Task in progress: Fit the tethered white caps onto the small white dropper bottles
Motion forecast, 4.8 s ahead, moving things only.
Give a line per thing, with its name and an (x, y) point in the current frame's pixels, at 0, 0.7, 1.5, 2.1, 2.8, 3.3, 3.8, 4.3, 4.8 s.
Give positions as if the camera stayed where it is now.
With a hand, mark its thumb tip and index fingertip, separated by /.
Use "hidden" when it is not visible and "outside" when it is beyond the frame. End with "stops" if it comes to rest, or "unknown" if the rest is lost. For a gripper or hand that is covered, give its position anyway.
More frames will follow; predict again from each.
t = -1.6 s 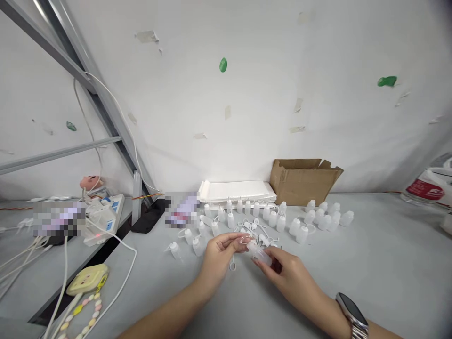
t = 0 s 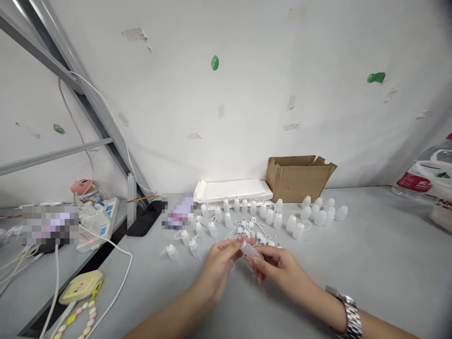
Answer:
right hand: (249, 256)/(251, 271) (251, 255)/(258, 274) (258, 258)/(251, 249) (256, 257)/(247, 241) (245, 254)/(253, 273) (248, 256)/(252, 268) (253, 251)/(251, 266) (252, 251)/(255, 271) (249, 253)/(250, 253)

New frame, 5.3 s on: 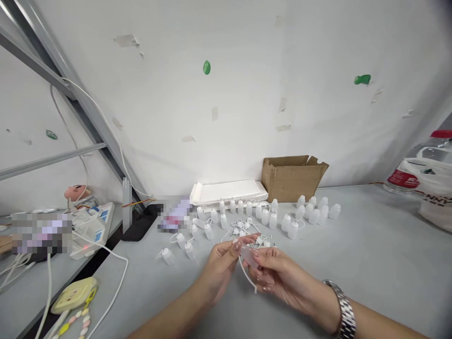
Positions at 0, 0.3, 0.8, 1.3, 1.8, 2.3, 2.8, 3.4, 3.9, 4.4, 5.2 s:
small white dropper bottle: (249, 256) (248, 251) (249, 255) (246, 250) (248, 252) (247, 246) (247, 255) (248, 249) (249, 258) (247, 252) (248, 253)
white tethered cap: (242, 248) (241, 244) (242, 245) (239, 242) (240, 243) (240, 235) (242, 245) (241, 242) (242, 244) (240, 241) (241, 246)
left hand: (241, 239)/(253, 244) (238, 235)/(249, 236) (241, 239)/(251, 247) (237, 237)/(245, 236) (241, 238)/(251, 260) (235, 229)/(249, 232) (240, 238)/(252, 244) (239, 236)/(248, 240) (242, 236)/(253, 241) (237, 232)/(250, 241) (243, 240)/(253, 247)
right hand: (252, 252)/(259, 273) (244, 254)/(246, 257) (249, 251)/(251, 272) (241, 257)/(240, 254) (248, 248)/(248, 265) (253, 246)/(244, 259) (250, 252)/(246, 270) (243, 255)/(249, 264) (250, 252)/(244, 268) (249, 246)/(245, 260) (245, 251)/(250, 273)

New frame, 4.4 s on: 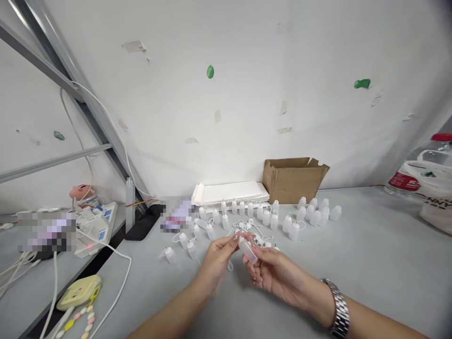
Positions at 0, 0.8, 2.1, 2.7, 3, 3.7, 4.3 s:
small white dropper bottle: (249, 251) (249, 253) (262, 222) (255, 227) (255, 226) (254, 244) (252, 247)
left hand: (239, 231)/(251, 241) (245, 240)/(254, 247) (249, 249)/(253, 240) (241, 248)/(246, 242) (238, 242)/(244, 237) (242, 243)/(240, 235) (241, 243)/(238, 232)
right hand: (251, 245)/(246, 260) (247, 250)/(251, 272) (269, 224)/(265, 233) (261, 232)/(257, 240) (261, 233)/(258, 239) (257, 250)/(254, 241) (255, 239)/(255, 259)

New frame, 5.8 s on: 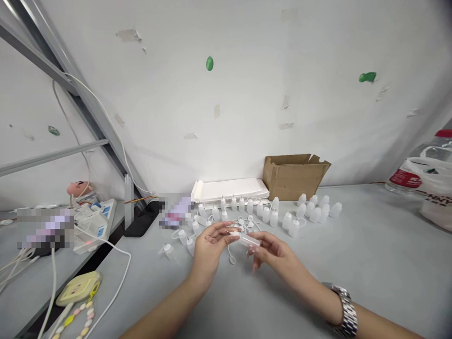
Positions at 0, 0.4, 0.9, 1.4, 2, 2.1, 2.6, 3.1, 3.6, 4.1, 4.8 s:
small white dropper bottle: (249, 242) (249, 247) (250, 248) (251, 244) (253, 242) (253, 241) (253, 242) (253, 242) (259, 234) (265, 236) (259, 247)
white tethered cap: (236, 234) (238, 237) (239, 239) (242, 235) (240, 239) (240, 239) (239, 240) (239, 240) (246, 231) (250, 233) (246, 246)
left hand: (237, 235)/(232, 225) (237, 237)/(233, 229) (239, 240)/(233, 232) (242, 235)/(237, 227) (264, 265)/(258, 243) (265, 264)/(258, 241) (263, 263)/(261, 247) (259, 255)/(259, 250) (250, 248)/(246, 252) (237, 235)/(238, 230) (239, 236)/(236, 235)
right hand: (252, 244)/(247, 244) (253, 241)/(254, 263) (249, 249)/(249, 259) (253, 245)/(250, 254) (253, 244)/(251, 237) (253, 244)/(250, 238) (252, 244)/(249, 238) (254, 244)/(250, 238) (259, 237)/(257, 232) (265, 238)/(260, 231) (263, 251)/(257, 242)

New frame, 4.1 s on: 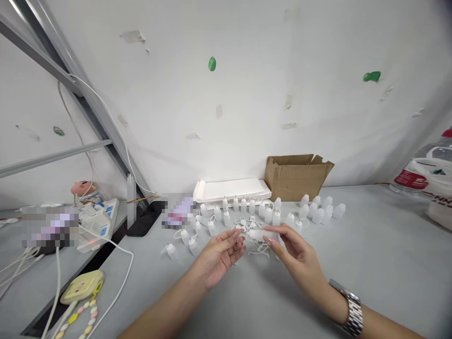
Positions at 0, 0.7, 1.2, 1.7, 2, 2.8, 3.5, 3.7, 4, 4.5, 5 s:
small white dropper bottle: (268, 236) (262, 247) (263, 248) (261, 251) (259, 252) (259, 240) (258, 244) (260, 242) (259, 241) (261, 239) (336, 195)
white tethered cap: (253, 234) (249, 246) (249, 247) (248, 249) (247, 250) (246, 236) (247, 243) (249, 239) (248, 239) (253, 234) (333, 184)
left hand: (239, 235)/(241, 230) (242, 237)/(238, 236) (243, 237)/(238, 237) (246, 240)/(242, 240) (246, 242)/(244, 243) (233, 225)/(237, 241) (241, 235)/(241, 247) (234, 226)/(238, 242) (238, 232)/(237, 244) (229, 226)/(234, 220) (244, 242)/(253, 229)
right hand: (268, 239)/(263, 232) (266, 252)/(260, 242) (266, 254)/(259, 243) (265, 257)/(257, 246) (265, 260)/(256, 248) (262, 246)/(256, 235) (264, 247)/(256, 243) (261, 241)/(256, 247) (260, 240)/(256, 249) (266, 236)/(261, 247) (335, 198)/(322, 194)

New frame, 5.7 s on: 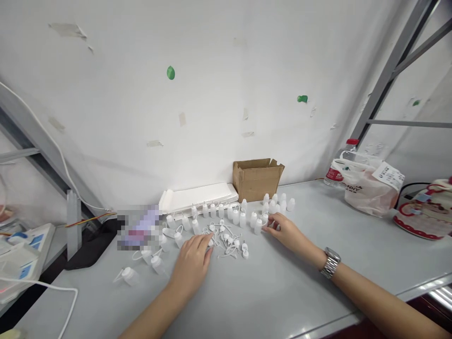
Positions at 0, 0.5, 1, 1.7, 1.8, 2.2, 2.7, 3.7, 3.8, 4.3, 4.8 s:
small white dropper bottle: (291, 204) (292, 205) (290, 206) (228, 228) (223, 240) (219, 251) (221, 249) (215, 250) (214, 251) (212, 255) (218, 253)
white tethered cap: hidden hidden (226, 250) (208, 245) (209, 241) (210, 244) (212, 243) (210, 245) (209, 246) stops
left hand: (209, 247)/(215, 236) (213, 249)/(217, 241) (229, 251)/(228, 249) (212, 237)/(210, 242) (208, 236)/(206, 241) (210, 237)/(214, 238) (211, 240)/(214, 239) (209, 243)/(214, 241) (210, 243)/(214, 241) (206, 241)/(213, 242) (211, 243)/(218, 235)
right hand: (266, 227)/(267, 224) (296, 207)/(294, 200) (288, 205)/(292, 206) (228, 233)/(227, 231) (225, 244)/(223, 242) (220, 257)/(219, 255) (221, 254)/(223, 253) (220, 257)/(214, 251) (218, 255)/(216, 253) (210, 257)/(213, 266) (219, 257)/(218, 262)

